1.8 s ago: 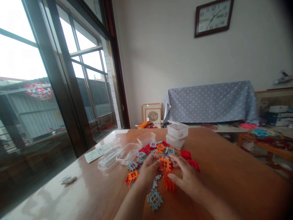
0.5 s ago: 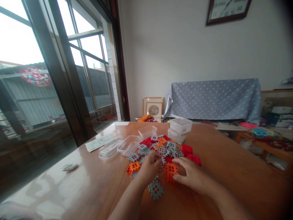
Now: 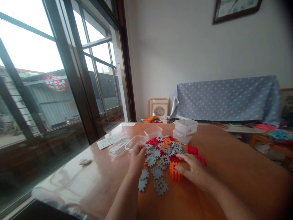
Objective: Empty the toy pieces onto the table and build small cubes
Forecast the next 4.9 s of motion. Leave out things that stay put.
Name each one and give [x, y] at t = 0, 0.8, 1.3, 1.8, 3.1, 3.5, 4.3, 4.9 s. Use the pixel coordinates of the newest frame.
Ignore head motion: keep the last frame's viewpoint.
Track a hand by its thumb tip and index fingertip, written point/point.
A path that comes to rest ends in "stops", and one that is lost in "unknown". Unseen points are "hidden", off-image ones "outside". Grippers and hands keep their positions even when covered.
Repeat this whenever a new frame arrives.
orange lattice tile: [146, 164] [147, 161] [161, 157] [180, 151] [180, 156] [175, 163] hidden hidden
left hand: [147, 149]/[146, 149] [148, 165]/[145, 161] [156, 151]/[154, 151] [174, 157]/[174, 154] [167, 152]/[165, 153] [158, 154]/[158, 153] [153, 163]/[152, 158] [158, 158]/[160, 158]
right hand: [177, 167]/[176, 157] [179, 164]/[177, 157] [180, 161]/[178, 156] [186, 152]/[181, 150] [182, 165]/[180, 152] [180, 172]/[176, 158] [178, 166]/[176, 156] [180, 180]/[177, 155]

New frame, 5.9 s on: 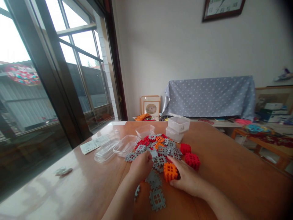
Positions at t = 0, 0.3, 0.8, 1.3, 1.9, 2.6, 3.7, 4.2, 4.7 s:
orange block cube: [171, 172] [171, 172] [171, 172] [165, 177] [165, 177] [165, 177] [165, 177] [169, 173] [170, 172]
orange lattice tile: [140, 178] [140, 178] [140, 178] [140, 178] [133, 176] [147, 155] [171, 163] [170, 168] hidden
left hand: [149, 162]/[151, 162] [145, 159]/[147, 159] [140, 159]/[140, 160] [139, 150]/[138, 152] [134, 145]/[134, 148] [138, 144]/[140, 148] [159, 153]/[158, 158] [163, 164]/[162, 163] [164, 170]/[165, 168]
right hand: [174, 182]/[169, 157] [175, 181]/[169, 157] [171, 176]/[171, 153] [161, 180]/[156, 172] [134, 183]/[136, 174] [152, 150]/[151, 155] [173, 167]/[169, 151] [172, 175]/[168, 156] [172, 179]/[168, 155]

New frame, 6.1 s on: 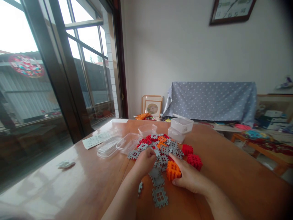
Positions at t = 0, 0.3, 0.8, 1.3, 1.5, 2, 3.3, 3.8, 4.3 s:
orange block cube: [174, 171] [174, 171] [173, 171] [172, 171] [172, 170] [172, 171] [174, 166] [189, 158] hidden
left hand: [154, 158]/[155, 158] [151, 155]/[151, 155] [158, 163]/[160, 162] [159, 166]/[162, 163] [159, 165]/[162, 163] [159, 166]/[161, 163] [163, 159]/[164, 161] [166, 155]/[164, 160] [165, 154]/[162, 159]
right hand: [176, 182]/[170, 154] [176, 182]/[169, 154] [175, 182]/[169, 154] [177, 180]/[169, 154] [177, 181]/[169, 154] [178, 181]/[169, 156] [177, 174]/[171, 152] [191, 166]/[186, 147] unknown

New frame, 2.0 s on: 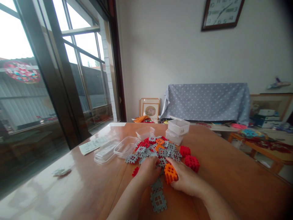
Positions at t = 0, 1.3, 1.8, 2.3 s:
orange block cube: [171, 174] [173, 168] [187, 160] hidden
left hand: [157, 169]/[159, 166] [161, 162]/[162, 164] [163, 158]/[162, 163] [162, 157]/[160, 162]
right hand: [176, 184]/[167, 158] [175, 177]/[169, 155] [188, 168]/[183, 149] unknown

